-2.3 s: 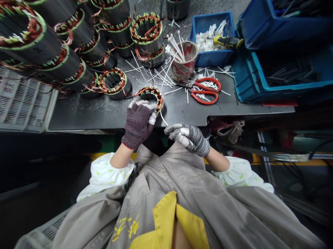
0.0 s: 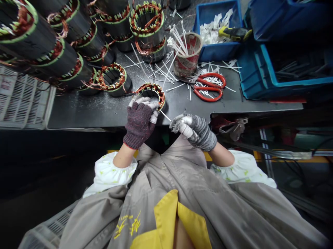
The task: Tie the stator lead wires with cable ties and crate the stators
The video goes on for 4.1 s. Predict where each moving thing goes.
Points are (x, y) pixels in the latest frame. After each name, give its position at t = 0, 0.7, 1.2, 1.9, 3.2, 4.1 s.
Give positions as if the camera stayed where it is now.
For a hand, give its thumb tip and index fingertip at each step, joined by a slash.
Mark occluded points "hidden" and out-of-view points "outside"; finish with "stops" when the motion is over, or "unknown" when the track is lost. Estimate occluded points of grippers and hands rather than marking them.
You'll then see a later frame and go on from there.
white cable tie: (166, 116) (181, 120) (178, 118) (169, 117) (166, 116) (160, 107)
left hand: (154, 113)/(158, 106) (158, 114)/(157, 101) (155, 115)/(156, 101) (153, 111)/(147, 93) (154, 103)/(154, 99) (154, 107)/(156, 100)
right hand: (178, 124)/(171, 132) (164, 113)/(167, 110) (162, 111)/(163, 115) (161, 115)/(160, 120) (168, 115)/(161, 113) (159, 108)/(162, 107)

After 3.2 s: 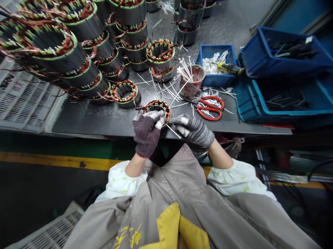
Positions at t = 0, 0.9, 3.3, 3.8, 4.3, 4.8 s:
red-handled scissors: (207, 107) (207, 107) hidden (198, 127) (195, 121) (188, 127)
white cable tie: (173, 131) (168, 122) (166, 115) (158, 111) (159, 111) (160, 114)
left hand: (162, 118)/(163, 115) (162, 122)/(164, 116) (163, 127)/(162, 120) (158, 123)/(158, 123) (157, 124)/(157, 124) (149, 120)/(153, 115)
right hand: (174, 130)/(168, 127) (168, 123)/(169, 122) unknown

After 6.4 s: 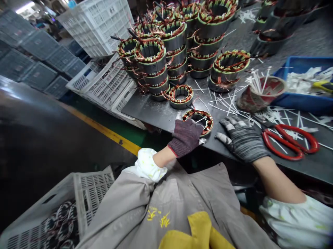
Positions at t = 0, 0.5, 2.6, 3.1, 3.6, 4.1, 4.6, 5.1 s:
copper-wound stator: (198, 124) (180, 82) (177, 82) stops
copper-wound stator: (231, 66) (231, 66) (205, 123) (207, 119) (207, 118) (207, 120) (205, 121) (204, 119)
white cable tie: (199, 121) (195, 155) hidden hidden hidden hidden hidden hidden
white cable tie: hidden hidden hidden hidden hidden hidden (302, 77) (235, 123)
left hand: (204, 139)/(198, 131) (194, 98)/(184, 94) unknown
right hand: (217, 131)/(218, 120) (214, 131)/(217, 120) (211, 134)/(209, 131) (206, 132)/(212, 127) (212, 127)/(209, 127) (272, 72)/(269, 73) (313, 63)/(296, 69) (234, 134)/(225, 130)

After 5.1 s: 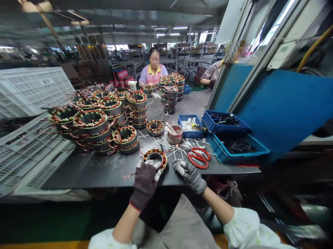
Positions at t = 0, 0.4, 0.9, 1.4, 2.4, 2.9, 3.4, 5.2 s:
white cable tie: (175, 157) (176, 154) (178, 154) (177, 153) hidden hidden (171, 177) hidden
left hand: (158, 170)/(162, 164) (157, 170)/(161, 164) (159, 170)/(161, 163) (159, 169)/(161, 164) (165, 175)/(165, 168) (164, 175)/(165, 167) (161, 171)/(162, 164) (168, 173)/(166, 166)

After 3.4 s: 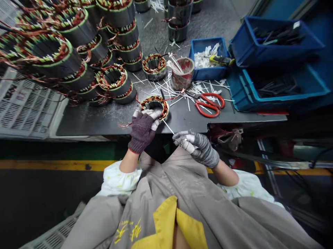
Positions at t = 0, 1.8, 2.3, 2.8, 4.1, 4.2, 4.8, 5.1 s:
copper-wound stator: (155, 110) (155, 115) (151, 111) (158, 112) (155, 115) (154, 112) (148, 106) (148, 106)
white cable tie: (169, 127) hidden (158, 108) hidden hidden hidden hidden hidden
left hand: (158, 121)/(160, 114) (166, 123)/(165, 116) (154, 123)/(156, 119) (159, 126)/(163, 122) (158, 125)/(163, 121) (157, 122)/(162, 118) (152, 116)/(157, 110) (152, 118)/(156, 112)

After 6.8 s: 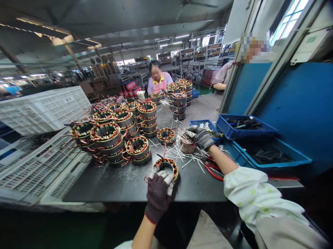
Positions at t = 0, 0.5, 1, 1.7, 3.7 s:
copper-wound stator: (165, 172) (167, 172) (170, 170) (170, 171) (173, 175)
white cable tie: hidden (200, 130) (186, 187) (181, 183) hidden
left hand: (170, 183)/(174, 176) (172, 181)/(176, 175) (174, 182)/(174, 179) (174, 181)/(175, 178) (182, 192)/(184, 185)
right hand: (186, 131)/(188, 130) (203, 131)/(203, 127) (198, 207)/(194, 214) (191, 194)/(188, 200) unknown

